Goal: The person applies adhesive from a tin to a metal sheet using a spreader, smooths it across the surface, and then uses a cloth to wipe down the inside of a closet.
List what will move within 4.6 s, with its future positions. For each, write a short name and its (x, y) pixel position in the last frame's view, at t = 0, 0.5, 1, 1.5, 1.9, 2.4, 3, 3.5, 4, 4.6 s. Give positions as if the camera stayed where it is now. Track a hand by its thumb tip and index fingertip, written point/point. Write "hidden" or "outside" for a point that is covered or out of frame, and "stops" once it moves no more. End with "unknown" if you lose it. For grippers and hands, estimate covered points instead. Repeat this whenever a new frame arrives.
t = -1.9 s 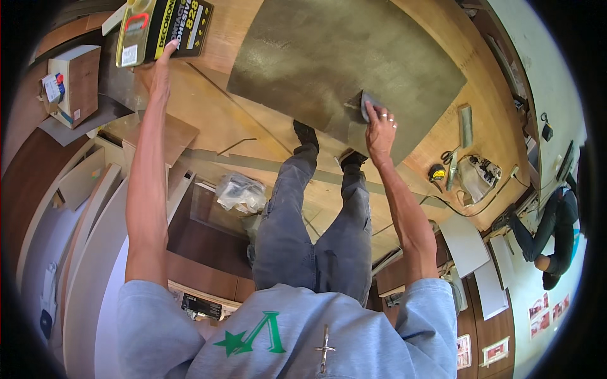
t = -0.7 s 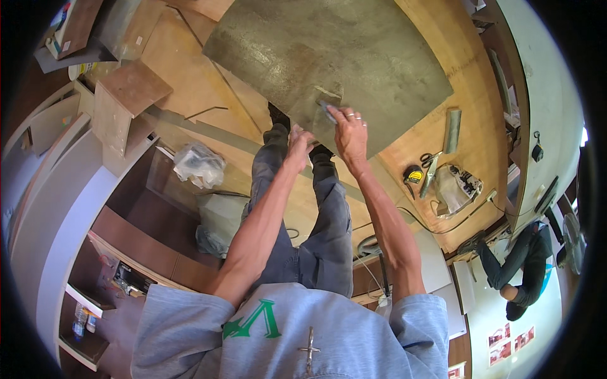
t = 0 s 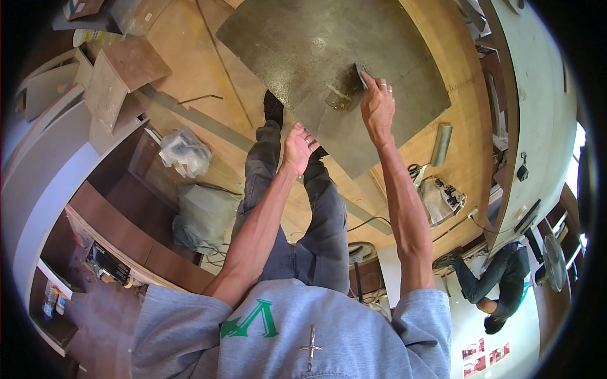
large dark grey sheet: (337, 71) (316, 65) (308, 63) (320, 69) (325, 74) (337, 78) (342, 81) (344, 83) (348, 86) (348, 95)
small flat grey spreader: (362, 77) (314, 113) (352, 99) (391, 75) (357, 121) (368, 152) (416, 112) (370, 161) (434, 139) (410, 143)
left hand: (303, 127)/(301, 129) (290, 128)/(308, 126) (308, 132)/(325, 128) (334, 140)/(354, 134) (336, 137)/(360, 133) (341, 139)/(368, 139) (344, 133)/(374, 138) (349, 133)/(383, 143) (352, 137)/(387, 141) (352, 140)/(385, 145)
right hand: (371, 88)/(365, 73) (323, 128)/(316, 112) (367, 124)/(358, 104) (401, 84)/(396, 71) (372, 137)/(361, 116) (383, 167)/(374, 145) (424, 119)/(422, 106) (386, 182)/(376, 157) (436, 151)/(435, 135) (420, 153)/(416, 139)

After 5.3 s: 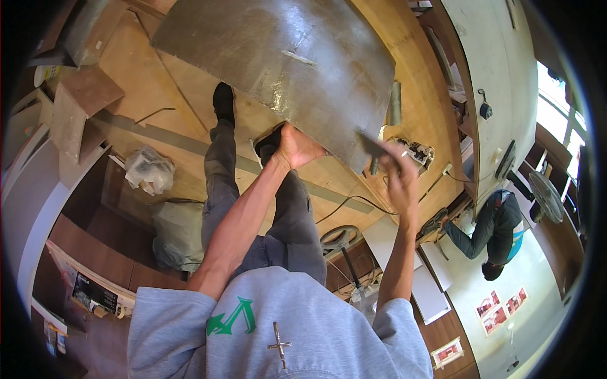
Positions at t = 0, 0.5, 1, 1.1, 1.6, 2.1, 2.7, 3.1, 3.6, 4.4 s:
small flat grey spreader: (372, 146) (395, 112) (376, 106) (374, 111) (379, 132) (368, 131) (400, 149) (392, 96) (380, 82) (292, 53)
left hand: (296, 110)/(333, 109) (306, 114)/(338, 112) (309, 113)/(344, 115) (304, 114)/(341, 115) (305, 115)/(342, 122) (312, 116)/(342, 121) (306, 120)/(340, 123) (306, 122)/(334, 124) (308, 123)/(337, 125) (303, 117)/(330, 120)
right hand: (381, 157)/(374, 139) (402, 125)/(397, 112) (387, 114)/(381, 104) (384, 122)/(378, 111) (385, 146)/(382, 129) (382, 145)/(373, 130) (405, 157)/(402, 142) (395, 104)/(390, 93) (379, 85)/(380, 82) (314, 65)/(301, 53)

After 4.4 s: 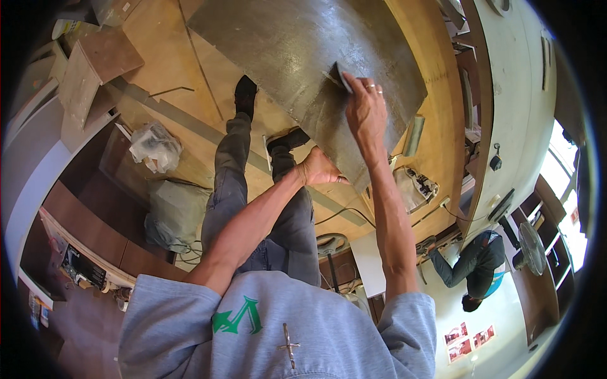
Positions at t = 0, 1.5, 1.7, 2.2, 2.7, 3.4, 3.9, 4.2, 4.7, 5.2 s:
large dark grey sheet: (318, 66) (349, 48) stops
small flat grey spreader: (341, 78) (410, 181) (399, 183) (354, 112) outside hidden hidden hidden hidden hidden
left hand: (331, 137)/(355, 145) (293, 154)/(317, 159) (289, 136)/(322, 137) (233, 102)/(268, 102) (148, 115)/(173, 109) (153, 64)/(181, 63) (228, 106)/(233, 102) (333, 133)/(324, 107) (219, 153)/(228, 122) (166, 103)/(180, 93)
right hand: (357, 93)/(347, 77) (418, 188)/(415, 180) (409, 189)/(404, 183) (375, 115)/(377, 107) unknown

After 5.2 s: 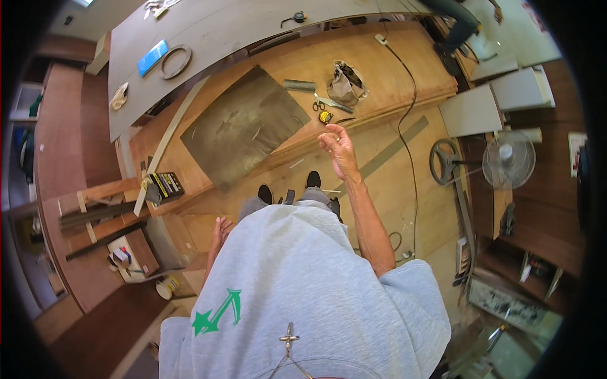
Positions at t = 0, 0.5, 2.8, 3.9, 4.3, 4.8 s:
left hand: (217, 218)/(225, 217) (241, 159)/(250, 157) outside (274, 376)/(272, 378) (241, 285)/(237, 281) (241, 294)/(248, 292)
right hand: (327, 134)/(327, 127) (347, 173)/(342, 166) outside (153, 295)/(157, 296) (134, 221)/(138, 227) (123, 162)/(126, 162)

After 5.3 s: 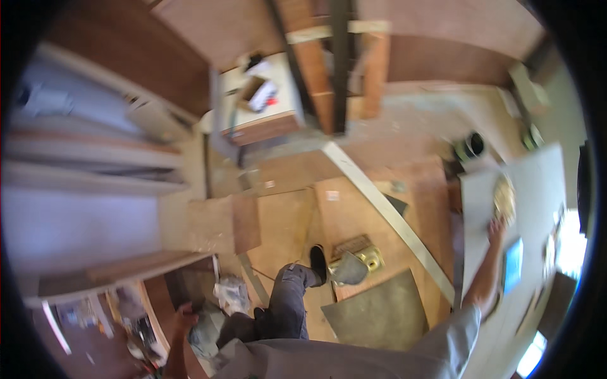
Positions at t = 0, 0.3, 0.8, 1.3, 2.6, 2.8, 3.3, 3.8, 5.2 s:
crumpled beige cloth: (504, 200) (510, 181) (300, 227) (163, 327) (153, 358) (158, 360) (163, 357) (167, 363) outside
clear plastic bottle with blue cap: (74, 313) (74, 313) (74, 313) (74, 313) (129, 364) (132, 365) (133, 362) (135, 369) outside
left hand: (195, 313)/(190, 303) (213, 316)/(210, 306) (224, 292)/(214, 271) (163, 336)/(164, 326) outside/(142, 365) outside/(147, 366) outside/(153, 365) outside/(158, 368) outside
right hand: (501, 219)/(502, 214) (515, 196)/(514, 196) (387, 188)/(382, 178) (114, 319)/(114, 315) (136, 361)/(126, 353) (138, 360)/(130, 355) (138, 356)/(134, 353) (139, 360)/(135, 359) outside

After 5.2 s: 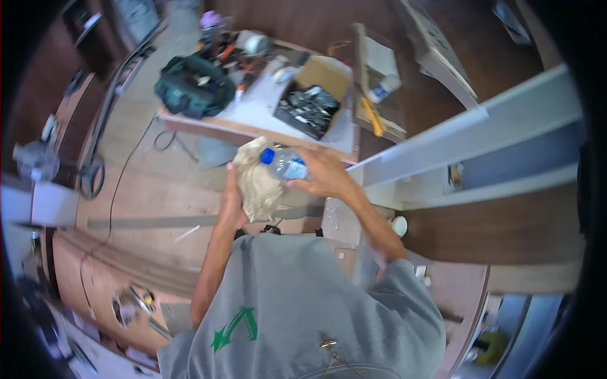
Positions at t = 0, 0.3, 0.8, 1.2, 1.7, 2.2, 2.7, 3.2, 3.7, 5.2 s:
crumpled beige cloth: (259, 180) (286, 179) (289, 199) (307, 183) (341, 151) (324, 154) (348, 154) (377, 175) (397, 190) (442, 187)
clear plastic bottle with blue cap: (292, 167) (380, 153) (419, 109) (416, 107) (421, 110) stops
left hand: (233, 161)/(262, 159) (255, 159)/(278, 162) (262, 181)/(282, 178) (303, 162)/(317, 158) (323, 145)/(335, 140) (309, 147)/(322, 138) (346, 164)/(346, 156) (370, 132)/(372, 127) (399, 155)/(396, 148) (442, 182)/(439, 176)
right hand: (295, 186)/(298, 152) (364, 158)/(384, 137) (410, 99)/(424, 102) (402, 100)/(422, 102) (316, 146)/(317, 128) (301, 154)/(307, 132) (342, 153)/(334, 141) (362, 168)/(353, 162) (393, 186)/(381, 176) (470, 193)/(460, 178)

